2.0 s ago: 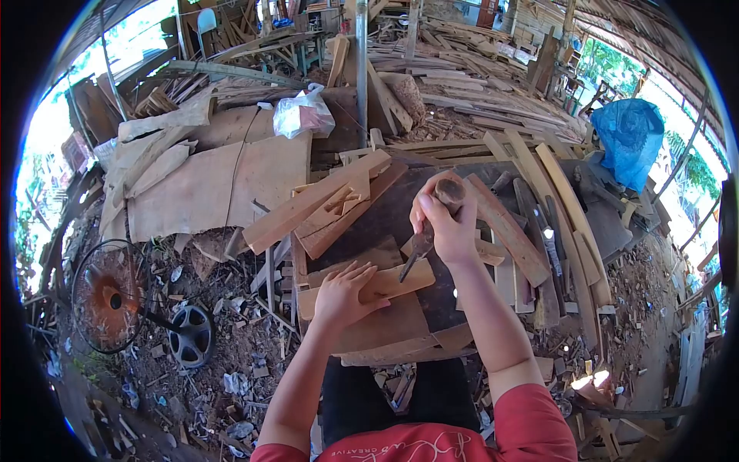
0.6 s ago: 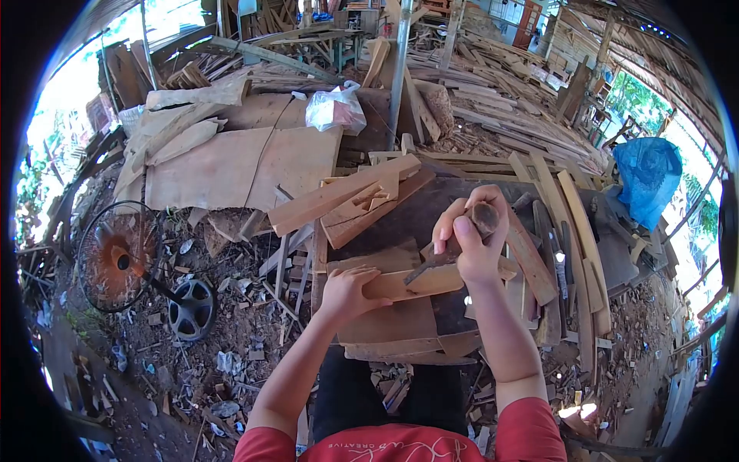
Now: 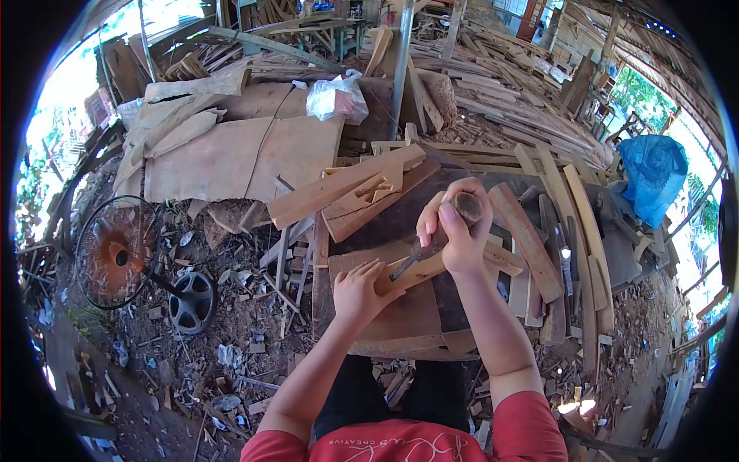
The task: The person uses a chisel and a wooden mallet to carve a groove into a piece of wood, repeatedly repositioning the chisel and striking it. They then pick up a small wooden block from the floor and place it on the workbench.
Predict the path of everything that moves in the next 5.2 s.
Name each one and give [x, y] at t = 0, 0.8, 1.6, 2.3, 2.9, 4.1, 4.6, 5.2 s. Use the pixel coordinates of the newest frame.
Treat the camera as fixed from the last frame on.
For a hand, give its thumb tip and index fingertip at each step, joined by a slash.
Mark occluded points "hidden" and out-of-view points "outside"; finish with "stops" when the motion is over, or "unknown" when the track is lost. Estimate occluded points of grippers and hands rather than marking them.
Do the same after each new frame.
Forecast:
wooden-handled chisel: [433, 243] [419, 230] [377, 237] [378, 236] [401, 233] [385, 226] [410, 230] [394, 229]
reddish wooden mallet bar: [528, 240] [528, 240] [528, 240] [530, 236] [527, 230] [601, 138] [469, 144] [473, 158]
left hand: [402, 293]/[383, 265] [416, 267]/[388, 210] [398, 221]/[390, 221] [402, 221]/[392, 228] [425, 225]/[411, 217] [413, 221]/[401, 219] [434, 225]/[420, 221] [422, 220]/[408, 216]
right hand: [442, 204]/[448, 198] [406, 204]/[410, 190] [538, 227]/[524, 224] [531, 249]/[549, 243] [530, 250]/[549, 240] [567, 192]/[534, 173] [494, 213]/[511, 173] [509, 239]/[514, 205]

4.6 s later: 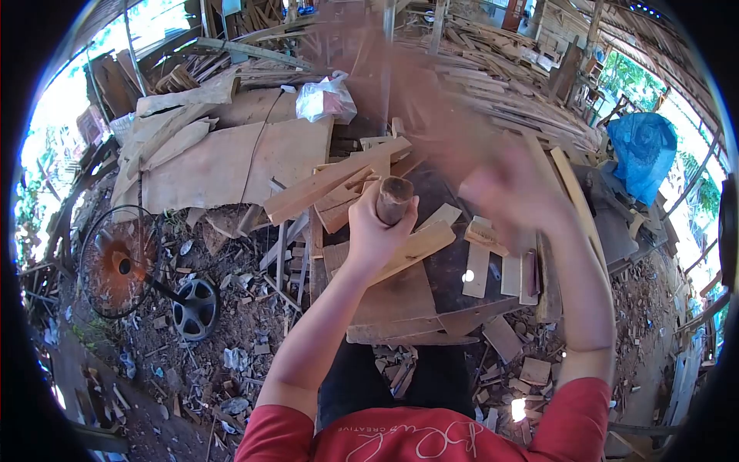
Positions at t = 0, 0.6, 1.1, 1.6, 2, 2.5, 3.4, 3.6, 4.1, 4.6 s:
wooden-handled chisel: [391, 208] [376, 208] [364, 208] [362, 193] [394, 214] [418, 223] [398, 220] [394, 220] [393, 219] [388, 213]
reddish wooden mallet bar: [433, 121] [440, 136] [490, 209] [481, 220] [495, 234] stops
light wooden workpiece with groove: [402, 255] [402, 255] [402, 255] [402, 255] [388, 263] [394, 262] [384, 254] stops
left hand: [413, 202]/[400, 198] [402, 198]/[389, 195] [391, 198]/[376, 194] [389, 181]/[367, 171] [389, 258]/[366, 206] [378, 286]/[357, 258] [376, 280]/[351, 257] stops
right hand: [462, 181]/[480, 146] [479, 204]/[487, 177] [495, 226]/[512, 214] [452, 213]/[464, 167] [387, 182]/[394, 178] [456, 164]/[452, 171] [421, 158]/[429, 168] [418, 159]/[426, 167] [411, 157]/[422, 165] [400, 152]/[412, 158]

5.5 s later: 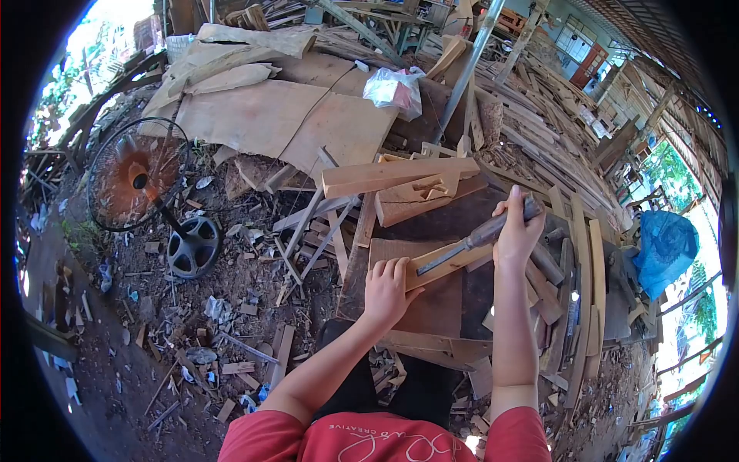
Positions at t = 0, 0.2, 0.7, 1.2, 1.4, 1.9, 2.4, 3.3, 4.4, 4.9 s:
wooden-handled chisel: [477, 237] [477, 237] [476, 237] [480, 238] [484, 237] [495, 215] [485, 225] [468, 217] [479, 229] [484, 230]
reddish wooden mallet bar: [538, 285] [538, 285] [538, 285] [538, 285] [538, 285] [538, 285] [534, 267] [527, 260] [673, 183] [604, 217]
left hand: [421, 289]/[407, 260] [421, 289]/[406, 260] [421, 288]/[407, 260] [428, 297]/[409, 258] [449, 282]/[426, 239] [498, 243]/[505, 219] [499, 240]/[492, 219] [486, 232]/[476, 223] [493, 246]/[487, 223] [495, 249]/[487, 228]
right hand: [515, 188]/[519, 197] [515, 188]/[520, 198] [511, 187]/[518, 196] [504, 194]/[517, 197] [498, 198]/[512, 197] [477, 206]/[506, 204] [533, 250]/[546, 251] [538, 293]/[550, 277] [615, 245]/[628, 222] [590, 272]/[608, 249]

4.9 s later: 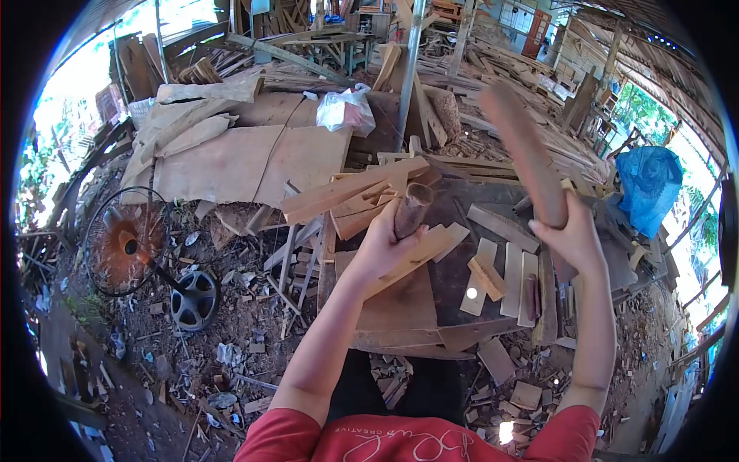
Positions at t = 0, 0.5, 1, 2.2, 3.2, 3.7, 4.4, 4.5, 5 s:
wooden-handled chisel: [410, 217] [391, 224] [345, 223] [334, 234] [332, 238] [333, 240] [336, 241] [335, 241] [352, 235]
reddish wooden mallet bar: [533, 167] [512, 239] stops
left hand: [425, 231]/[414, 214] [413, 229]/[398, 213] [357, 201]/[350, 209] [322, 217]/[312, 202] [322, 222]/[309, 207] [320, 224]/[308, 208] [325, 227]/[311, 211] [324, 226]/[310, 210] [360, 232]/[341, 210]
right hand: [537, 226]/[554, 198] [514, 268]/[531, 256] stops

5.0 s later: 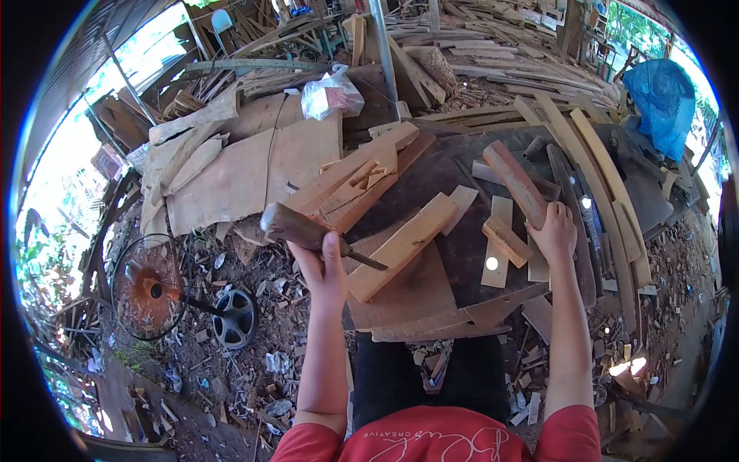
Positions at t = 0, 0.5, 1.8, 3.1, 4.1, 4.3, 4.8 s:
wooden-handled chisel: [320, 240] [325, 230] [329, 225] [354, 213] [339, 202] [325, 205] [327, 218]
reddish wooden mallet bar: [522, 193] [488, 73] [481, 31] [533, 55] [478, 189] [470, 203] [495, 200]
left hand: [327, 234]/[303, 216] [346, 231]/[313, 209] [351, 224]/[325, 205] [379, 217]/[347, 197] [350, 190]/[339, 187] [322, 187]/[314, 179] [323, 200]/[315, 197]
right hand: [532, 225]/[550, 209] [507, 154]/[523, 106] [427, 117]/[432, 30] [497, 122]/[495, 65] [488, 229]/[508, 203] [477, 244]/[498, 226] [493, 224]/[503, 217]

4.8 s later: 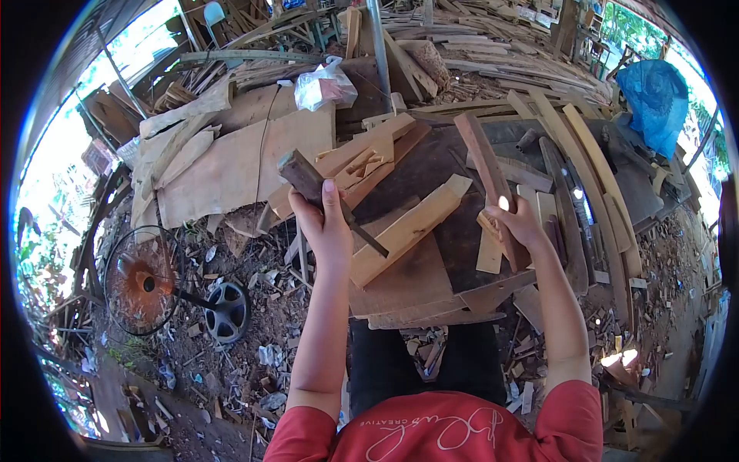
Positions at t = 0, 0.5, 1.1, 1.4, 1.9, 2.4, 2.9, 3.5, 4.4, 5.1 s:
wooden-handled chisel: [330, 201] [327, 211] [327, 228] [325, 241] [322, 249] [318, 252] [318, 251] [347, 223] [379, 206] [391, 210]
reddish wooden mallet bar: [491, 187] [492, 187] [492, 188] [491, 190] [493, 190] [493, 190] [493, 189] [483, 183] [396, 99] [447, 117]
left hand: [327, 183]/[317, 181] [327, 189]/[301, 190] [340, 206]/[296, 202] [343, 219]/[306, 215] [338, 228]/[308, 228] [329, 232]/[302, 232] [330, 231]/[303, 231] [370, 211]/[342, 206] [397, 205]/[371, 187] [411, 206]/[385, 194]
right hand: [489, 210]/[498, 204] [489, 210]/[498, 203] [488, 210]/[498, 202] [487, 211]/[497, 203] [487, 210]/[497, 203] [488, 210]/[498, 205] [489, 210]/[499, 204] [484, 215]/[496, 194] [470, 154]/[472, 92] [498, 189]/[507, 127]

